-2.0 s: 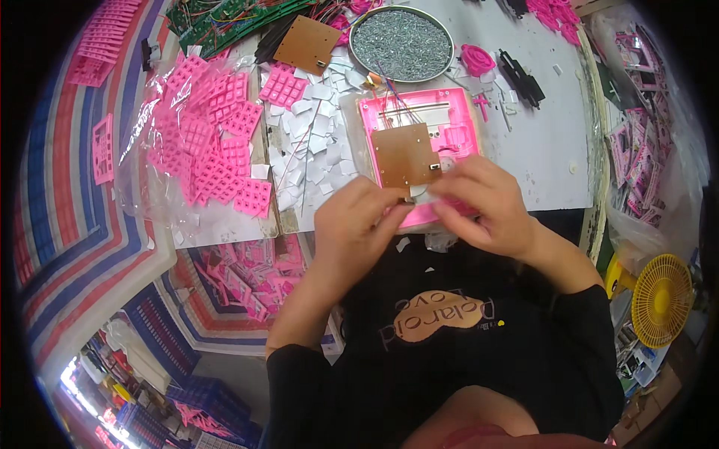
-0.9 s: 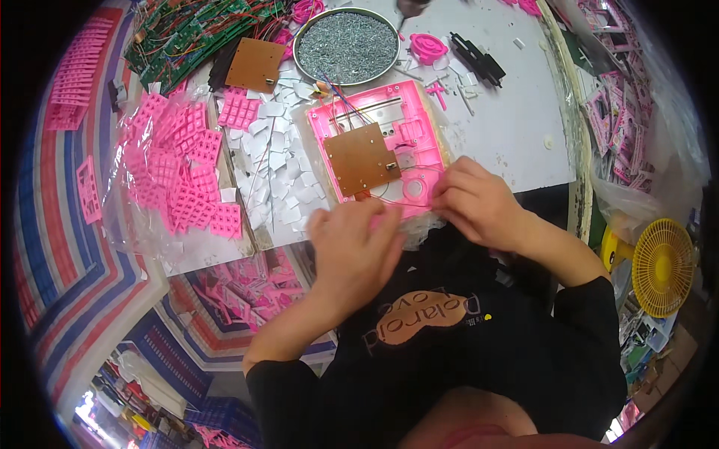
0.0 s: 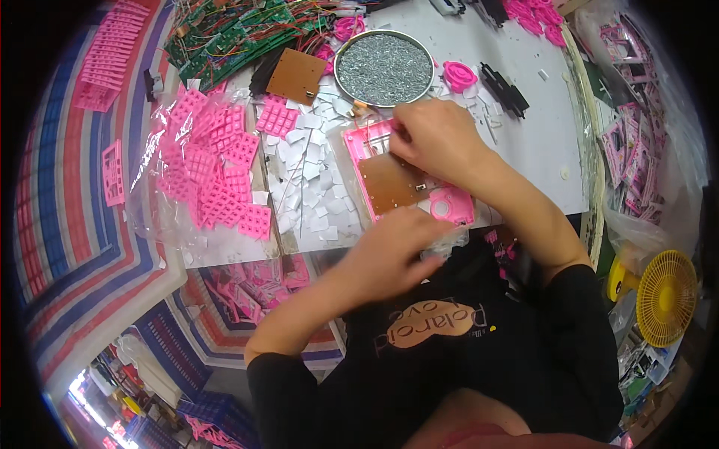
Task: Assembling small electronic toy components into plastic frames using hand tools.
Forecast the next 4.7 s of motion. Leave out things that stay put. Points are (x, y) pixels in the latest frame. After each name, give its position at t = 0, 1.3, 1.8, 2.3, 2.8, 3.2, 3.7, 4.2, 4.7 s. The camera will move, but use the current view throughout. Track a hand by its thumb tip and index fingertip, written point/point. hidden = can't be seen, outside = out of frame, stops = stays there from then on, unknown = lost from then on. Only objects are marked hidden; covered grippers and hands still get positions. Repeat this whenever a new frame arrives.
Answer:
left hand: (434, 245)/(439, 219) (394, 134)/(391, 126) (384, 143)/(383, 134) (396, 149)/(395, 140) (407, 155)/(407, 150) (406, 147)/(400, 139) (406, 138)/(397, 136) stops
right hand: (397, 132)/(409, 129) (411, 192)/(398, 176) (430, 148)/(423, 136) (439, 186)/(436, 181) (438, 185)/(438, 179) (438, 171)/(437, 164) (425, 150)/(430, 142) (430, 164)/(428, 153) (437, 172)/(428, 162)

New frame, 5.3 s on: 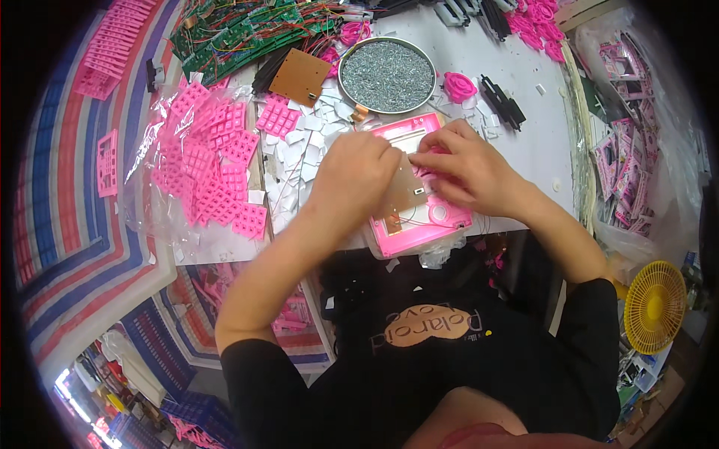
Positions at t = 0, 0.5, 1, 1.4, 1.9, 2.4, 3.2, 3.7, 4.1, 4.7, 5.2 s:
black and grey plastic slot mechanism: (501, 102) (501, 102) (501, 102) (501, 102) (501, 102) (507, 100) (401, 181) (395, 188) (400, 185) (408, 175) (400, 182)
left hand: (389, 166)/(395, 155) (370, 195)/(370, 186) (372, 138)/(366, 131) (384, 161)/(381, 153) (380, 171)/(381, 168) (376, 170)/(375, 168) (375, 176)/(379, 167) (384, 175)/(382, 166) (393, 172)/(387, 167) (388, 102)/(380, 100) (394, 170)/(386, 166)
right hand: (438, 179)/(420, 160) (430, 177)/(417, 159) (401, 138)/(402, 126) (407, 153)/(401, 142) (428, 191)/(402, 167) (512, 116)/(520, 92) (424, 193)/(402, 160) (424, 201)/(405, 176) (434, 200)/(417, 168) (456, 166)/(451, 137) (424, 198)/(414, 171)

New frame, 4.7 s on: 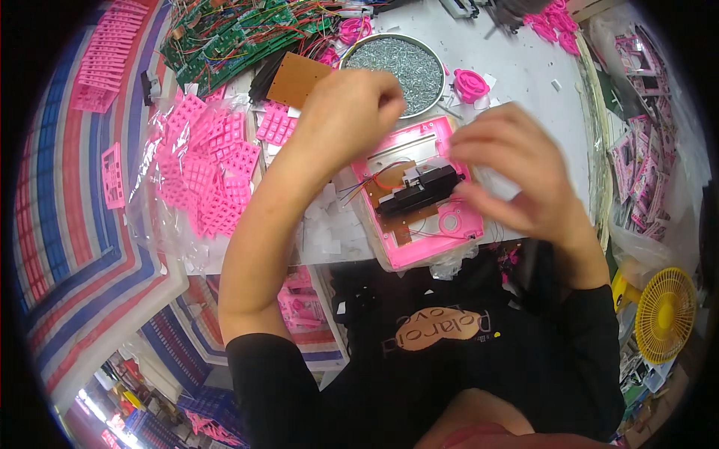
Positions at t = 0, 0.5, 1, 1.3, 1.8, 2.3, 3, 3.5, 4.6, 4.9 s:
black and grey plastic slot mechanism: (418, 191) (410, 197) (416, 190) (424, 190) (424, 190) (430, 187) (414, 196) (410, 199) (402, 145) (400, 145)
grey electric screwdriver: (515, 11) (515, 11) (515, 11) (515, 11) (514, 36) (620, 206) (574, 196) (558, 225) hidden hidden
left hand: (396, 106)/(387, 103) (404, 179)/(396, 174) (398, 177)/(390, 177) (393, 78)/(383, 76) (410, 56)/(396, 56) (414, 197)/(414, 194) (416, 219)/(397, 183) (416, 218)/(398, 187) (411, 205)/(386, 155) (406, 203)/(386, 158)
right hand: (470, 180)/(464, 151) (435, 209)/(425, 182) (464, 188)/(444, 144) unknown

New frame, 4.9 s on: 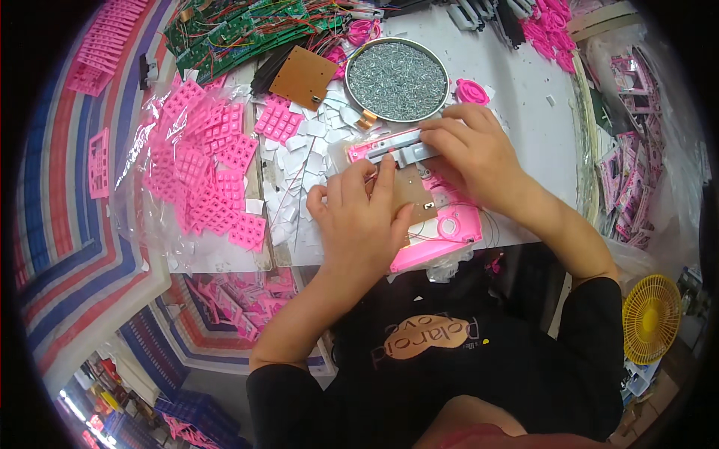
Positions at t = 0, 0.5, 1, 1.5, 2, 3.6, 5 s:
pink toy casing with wired brown circuit board: (418, 200) (424, 198) (424, 198) (434, 201) (432, 205) hidden hidden
black and grey plastic slot mechanism: (402, 148) (405, 149) (427, 142) (426, 145) hidden hidden hidden
grey electric screwdriver: hidden (579, 61) (589, 55) (618, 135) (516, 84) (546, 27) (546, 27)
left hand: (404, 206)/(387, 160) (397, 78)/(384, 77) (423, 157)/(419, 149) (435, 165)/(426, 147) (421, 163)/(418, 131) (429, 234)/(427, 203) (199, 209)/(208, 194)
right hand: (435, 160)/(434, 143) (471, 140)/(456, 94) (523, 63)/outside (502, 135)/(501, 86) (417, 114)/(432, 98) (446, 193)/(455, 187) (437, 196)/(399, 114)

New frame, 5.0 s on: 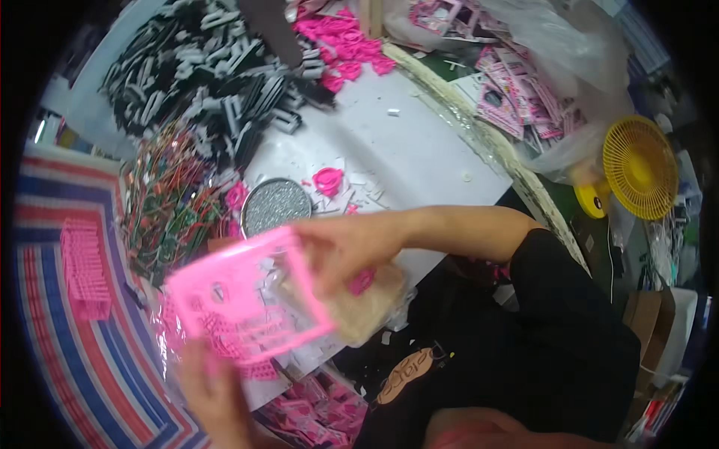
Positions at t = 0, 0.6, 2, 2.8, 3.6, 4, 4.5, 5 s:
empty pink toy frame with keypad holes: (249, 296) (326, 281) (375, 310) (326, 286) (332, 284) (330, 285) (293, 284) (283, 270)
Hello Kitty printed faceplate: hidden hidden (311, 287) (299, 298) (326, 311) (333, 305) (298, 294) (287, 281)
left hand: (218, 367)/(216, 357) (284, 300)/(264, 274) (259, 322)/(314, 274) (295, 311)/(234, 300) (343, 316)/(269, 304) (334, 304)/(265, 295) (246, 310)/(260, 306) (268, 319)/(282, 310)
right hand: (314, 297)/(281, 252) (492, 121)/(489, 89) (345, 238)/(308, 222) (347, 297)/(327, 272) (349, 323)/(326, 281) (351, 314)/(319, 285) (370, 310)/(340, 282) (355, 297)/(332, 268)

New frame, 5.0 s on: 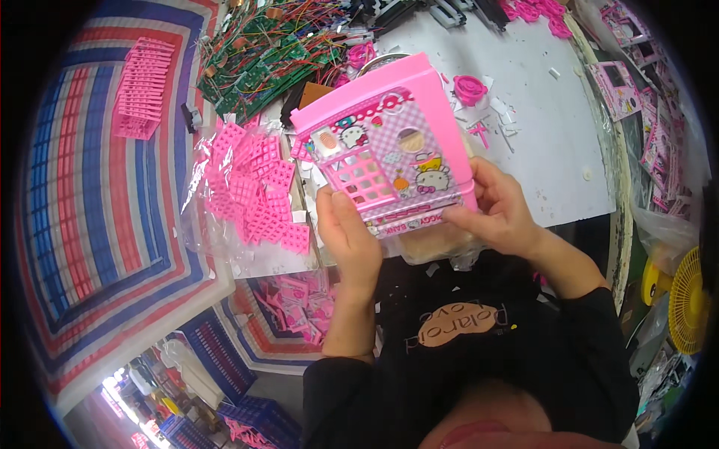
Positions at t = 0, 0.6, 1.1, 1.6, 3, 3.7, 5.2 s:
empty pink toy frame with keypad holes: (384, 146) (374, 128) (433, 194) (432, 187) (426, 190) (426, 190) (444, 185)
small white sticker: hidden hidden hidden (512, 111) (463, 253) (481, 194) hidden
left hand: (339, 191)/(357, 188) (271, 164)/(306, 143) (408, 209)/(403, 199) (439, 236)/(449, 200) (458, 258)/(458, 266) (371, 216)/(362, 205) (437, 239)/(431, 262)
right hand: (447, 213)/(437, 171) (447, 189)/(435, 157) (472, 184)/(447, 151) (516, 125)/(511, 110) (467, 265)/(461, 250) (485, 189)/(481, 185) (488, 172)/(502, 173)

